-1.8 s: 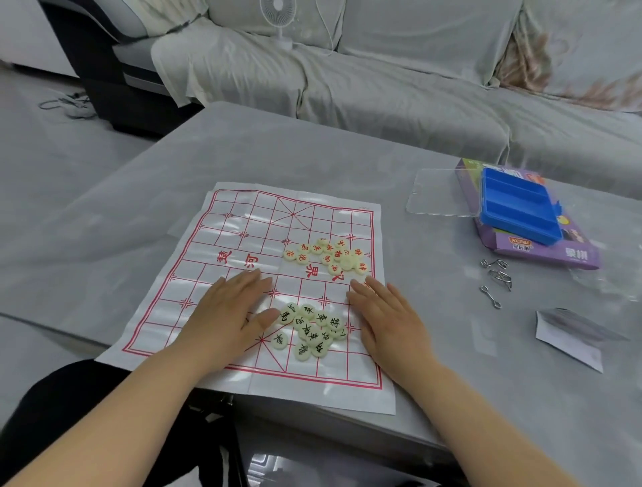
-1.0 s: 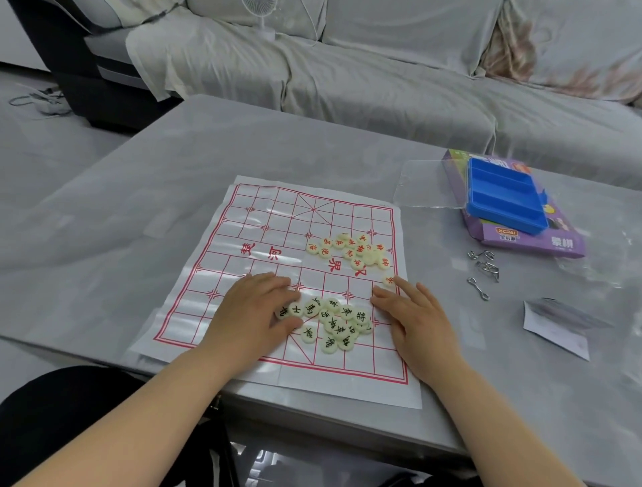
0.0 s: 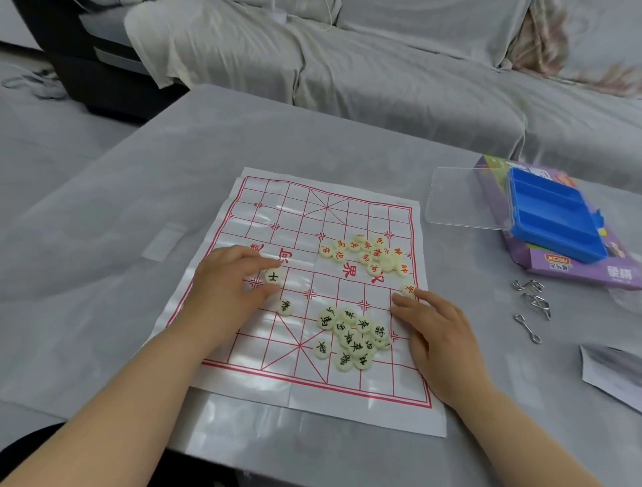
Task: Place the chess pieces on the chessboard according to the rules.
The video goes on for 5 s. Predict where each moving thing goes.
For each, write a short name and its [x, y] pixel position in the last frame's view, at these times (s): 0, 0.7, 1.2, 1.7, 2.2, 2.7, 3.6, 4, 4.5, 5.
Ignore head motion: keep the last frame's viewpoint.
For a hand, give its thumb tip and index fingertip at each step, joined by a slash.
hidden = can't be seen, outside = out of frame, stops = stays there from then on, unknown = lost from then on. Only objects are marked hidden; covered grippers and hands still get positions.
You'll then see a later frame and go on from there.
black advisor chess piece: [272, 276] [274, 281] [258, 265] [260, 266] [221, 300] [215, 313] stops
black soldier chess piece: [363, 323] [363, 323] [362, 318] [360, 312] [341, 287] [254, 271] [207, 269] [201, 269] stops
left hand: [275, 275]/[281, 249] [282, 283]/[288, 261] [261, 261]/[262, 228] [265, 274]/[269, 243] [228, 294]/[239, 263] [200, 275]/[204, 241] [205, 283]/[188, 220] [212, 272]/[209, 227] [292, 368]/[301, 335] [327, 347]/[325, 338]
right hand: [406, 320]/[391, 307] [369, 296]/[363, 278] [343, 304]/[338, 281] [342, 307]/[336, 293] [309, 280]/[320, 272] [225, 276]/[235, 252] [196, 265]/[196, 249] [272, 266]/[261, 250] [370, 336]/[362, 309] [367, 340]/[360, 318]

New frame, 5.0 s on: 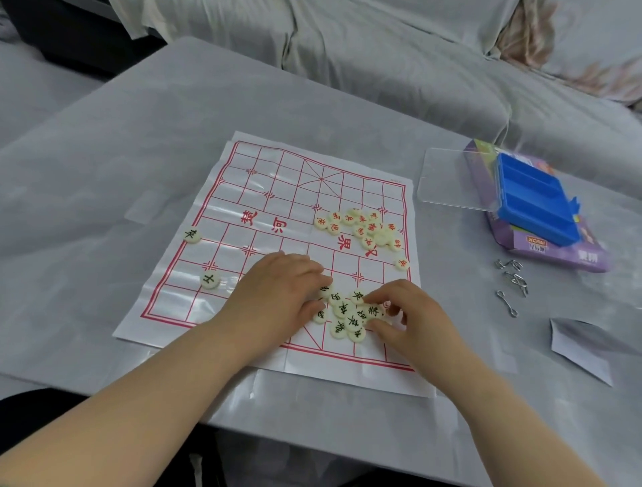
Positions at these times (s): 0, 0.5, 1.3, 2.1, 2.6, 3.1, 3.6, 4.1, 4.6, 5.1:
black soldier chess piece: [353, 322] [355, 321] [249, 244] [247, 247] stops
black soldier chess piece: hidden hidden hidden hidden hidden [364, 332] [364, 321] [309, 260] [306, 261] [304, 263]
left hand: [325, 316]/[321, 308] [305, 317]/[303, 301] [213, 265]/[194, 194] [216, 254]/[199, 189] [290, 321]/[292, 322] [298, 325]/[297, 321] [263, 288]/[264, 277] [261, 299]/[263, 291] [274, 316]/[278, 314] [289, 313]/[290, 308]
right hand: [363, 310]/[356, 289] [338, 325]/[346, 301] [245, 245]/[233, 228] [239, 247]/[234, 228] [347, 309]/[342, 293] [367, 351]/[360, 329] [350, 328]/[357, 314] [292, 261]/[305, 241] [291, 260]/[298, 244] [350, 302]/[344, 285]

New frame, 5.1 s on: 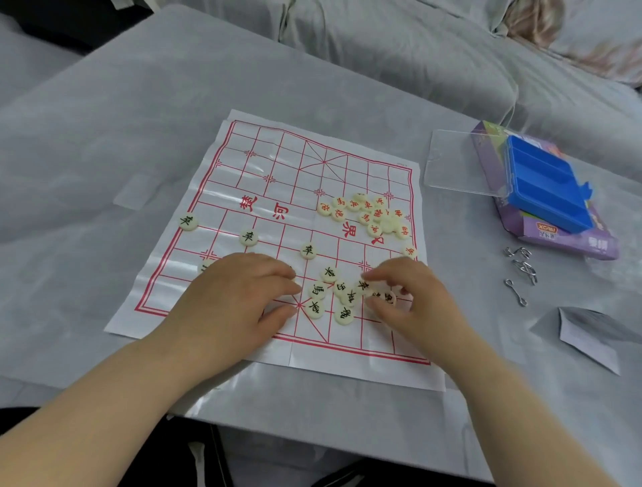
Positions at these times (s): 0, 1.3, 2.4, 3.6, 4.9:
black soldier chess piece: [363, 286] [379, 257] [366, 264] stops
black soldier chess piece: [351, 297] [351, 297] [351, 297] [410, 277] [417, 275]
left hand: [295, 305]/[294, 298] [315, 307]/[310, 296] [314, 308]/[310, 296] [330, 314]/[325, 293] [328, 315]/[324, 294]
right hand: [357, 293]/[351, 274] [360, 252]/[364, 239] [358, 265]/[353, 246] [408, 278]/[405, 261] [415, 273]/[416, 254]

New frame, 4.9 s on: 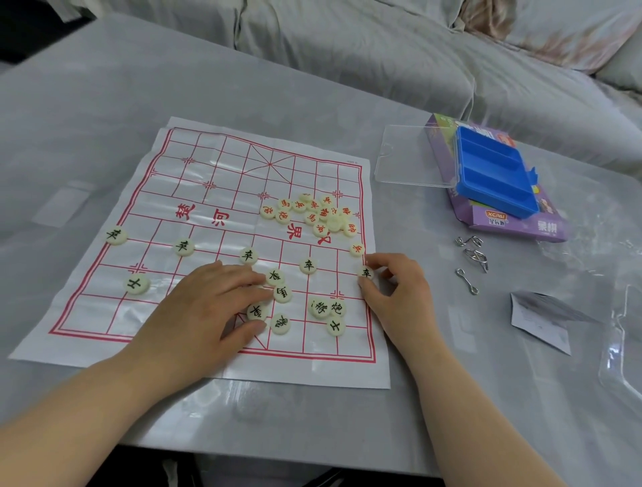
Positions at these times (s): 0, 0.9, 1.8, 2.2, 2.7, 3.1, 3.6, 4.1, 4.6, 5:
black cannon chess piece: [338, 307] [338, 307] [321, 318] [316, 320] [320, 333] [344, 289] hidden hidden hidden hidden
black cannon chess piece: hidden hidden hidden hidden hidden hidden hidden [294, 329] [292, 328] [294, 309]
black general chess piece: [320, 307] [320, 307] [302, 315] [296, 320] [296, 320] [296, 320] [296, 320] [315, 323] [317, 329] [317, 329]
left hand: [264, 321]/[267, 299] [97, 287]/[106, 257] [142, 280]/[156, 247] [213, 314]/[224, 288] [222, 316]/[230, 287] [221, 315]/[231, 284] [218, 311]/[227, 281] [219, 312]/[227, 282] [218, 311]/[225, 280] [176, 292]/[181, 262]
right hand: [361, 270]/[362, 251] [345, 285]/[348, 270] [298, 312]/[295, 282] [285, 323]/[295, 273] [310, 332]/[299, 295] [337, 285]/[332, 254] [289, 316]/[288, 280] [307, 322]/[295, 299] [274, 329]/[263, 292] [280, 306]/[271, 270]

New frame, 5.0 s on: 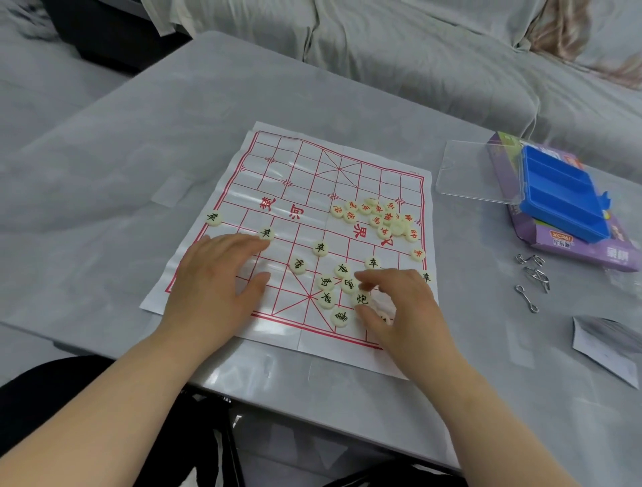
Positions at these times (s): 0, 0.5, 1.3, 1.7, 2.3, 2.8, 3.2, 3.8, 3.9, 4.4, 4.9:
black advisor chess piece: [237, 258] [237, 258] [200, 272] [215, 275] [209, 277] [207, 284] hidden hidden hidden hidden hidden
black cannon chess piece: [362, 299] [265, 255] [230, 246] stops
left hand: [268, 270]/[266, 247] [230, 262]/[230, 231] [204, 273]/[202, 236] [214, 273]/[222, 237] [226, 279]/[202, 262] [214, 285]/[217, 265] [284, 317]/[280, 297] [283, 313]/[279, 294] stops
right hand: [351, 295]/[345, 262] [258, 250]/[247, 218] [224, 239]/[215, 207] [288, 266]/[279, 243] [287, 298]/[291, 283] [300, 295]/[304, 278] [339, 289]/[351, 259] [373, 278]/[357, 258] [371, 269]/[352, 250] [356, 266]/[336, 248] [343, 263]/[340, 245]

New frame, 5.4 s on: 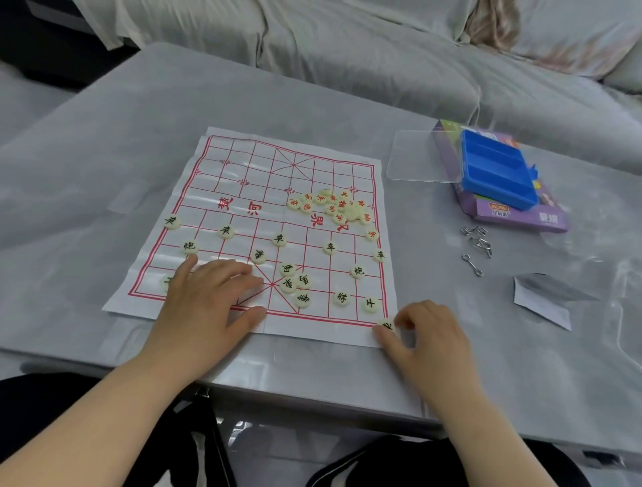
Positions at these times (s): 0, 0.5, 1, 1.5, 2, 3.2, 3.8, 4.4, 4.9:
black advisor chess piece: [370, 304] [370, 304] [375, 299] [296, 321] [303, 313] stops
black elephant chess piece: [302, 299] [302, 299] [302, 299] [302, 299] [302, 299] [302, 299] [316, 295] [374, 271] [331, 287]
black chariot chess piece: [288, 285] [288, 285] [288, 285] [288, 285] [288, 285] [288, 285] [302, 291] [308, 295] [308, 295]
left hand: [262, 303]/[258, 290] [271, 301]/[265, 288] [267, 302]/[263, 286] [256, 300]/[253, 284] [255, 297]/[254, 281] [252, 296]/[252, 282] [252, 295]/[250, 282] [233, 277]/[232, 259] [194, 273]/[199, 243]
right hand: [372, 326]/[391, 332] [374, 318]/[380, 300] [368, 290]/[372, 277] [285, 333]/[279, 324] [296, 331]/[290, 315] [309, 293]/[297, 279] [308, 291]/[299, 278] [368, 272]/[367, 260] [322, 281]/[319, 262]

